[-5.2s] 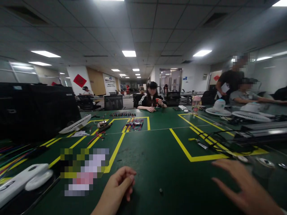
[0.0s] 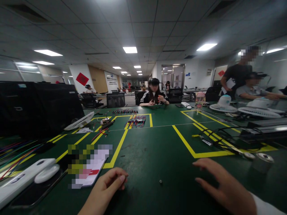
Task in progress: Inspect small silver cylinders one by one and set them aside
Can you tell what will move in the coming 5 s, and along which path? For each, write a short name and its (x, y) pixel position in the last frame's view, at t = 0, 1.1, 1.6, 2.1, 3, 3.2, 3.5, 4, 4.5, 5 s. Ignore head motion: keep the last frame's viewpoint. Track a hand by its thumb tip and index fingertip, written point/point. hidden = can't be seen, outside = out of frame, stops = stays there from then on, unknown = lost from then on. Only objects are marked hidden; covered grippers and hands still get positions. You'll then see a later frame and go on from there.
small silver cylinder: (262, 163) hidden hidden (224, 157) (163, 176) (165, 176) (164, 177) (164, 176) (165, 179) (239, 164)
tiny metal nut: (161, 182) hidden hidden hidden (162, 172) (161, 174) (160, 176) (157, 181) (156, 185) (156, 185)
left hand: (126, 174)/(127, 177) (126, 175)/(127, 177) (126, 175)/(127, 177) (126, 174)/(127, 177) (161, 180)/(164, 173) (164, 176)/(166, 173) (158, 162)/(159, 165) (157, 184)/(161, 184) (138, 171)/(144, 171) (129, 170)/(133, 171)

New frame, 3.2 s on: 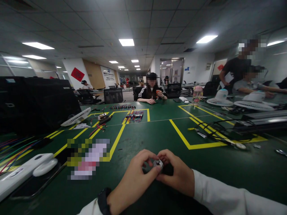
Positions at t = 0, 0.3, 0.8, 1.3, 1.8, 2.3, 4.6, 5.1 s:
small silver cylinder: (158, 165) (158, 166) (158, 166) (158, 168) (230, 154) (258, 159) hidden (158, 166)
tiny metal nut: (157, 164) (155, 166) (153, 170) stops
left hand: (159, 166)/(161, 163) (153, 153)/(154, 156) (152, 173)/(156, 173) (134, 162)/(140, 162) (126, 161)/(130, 163) (127, 161)/(130, 163) (127, 162)/(128, 160) (130, 164)/(132, 163)
right hand: (159, 178)/(157, 160) (160, 178)/(158, 161) (162, 177)/(159, 160) (162, 177)/(158, 159) (227, 157)/(231, 146) (193, 169)/(188, 155) unknown

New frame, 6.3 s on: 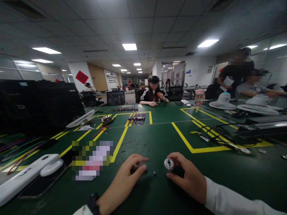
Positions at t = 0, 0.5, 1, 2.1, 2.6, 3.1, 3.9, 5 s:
small silver cylinder: (169, 166) (216, 164) (266, 161) (266, 161) hidden hidden (163, 168) (164, 167)
left hand: (145, 167)/(149, 162) (118, 167)/(120, 169) (119, 167)/(121, 169) (119, 167)/(121, 169) (119, 168)/(121, 170) (120, 167)/(121, 170) (138, 169)/(140, 161) (154, 173)/(158, 166)

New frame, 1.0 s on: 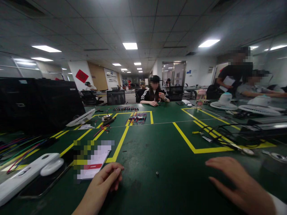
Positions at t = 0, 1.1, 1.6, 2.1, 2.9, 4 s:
small silver cylinder: (274, 163) (274, 163) hidden hidden (167, 168) (168, 168)
left hand: (122, 167)/(124, 169) (121, 167)/(123, 169) (122, 168)/(123, 170) (122, 167)/(123, 170) (141, 169)/(143, 161) (157, 173)/(161, 167)

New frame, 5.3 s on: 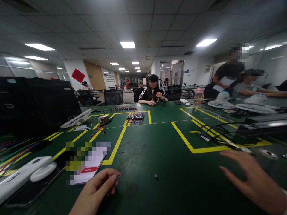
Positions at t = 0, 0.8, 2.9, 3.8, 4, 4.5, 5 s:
small silver cylinder: (266, 159) (266, 159) (223, 154) (163, 171) stops
tiny metal nut: (156, 177) (202, 151) hidden (163, 167) (163, 168) hidden hidden
left hand: (118, 173)/(120, 175) (117, 173)/(119, 175) (118, 172)/(120, 174) (125, 173)/(128, 172) (145, 174)/(147, 170) (162, 169)/(165, 168) (153, 163)/(156, 163)
right hand: (226, 171)/(223, 155) (205, 155)/(199, 149) (215, 161)/(215, 148) (167, 183)/(162, 163) (164, 185)/(161, 165) (164, 185)/(161, 169) (167, 185)/(162, 170)

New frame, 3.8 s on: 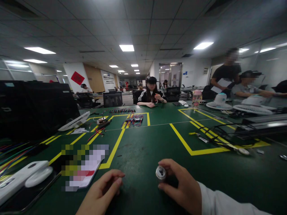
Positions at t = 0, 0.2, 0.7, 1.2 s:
left hand: (122, 177)/(125, 176) (142, 178)/(145, 173) (160, 172)/(162, 171) (150, 166)/(153, 166)
right hand: (164, 187)/(160, 166) (161, 189)/(158, 169) (161, 189)/(158, 173) (164, 189)/(160, 174)

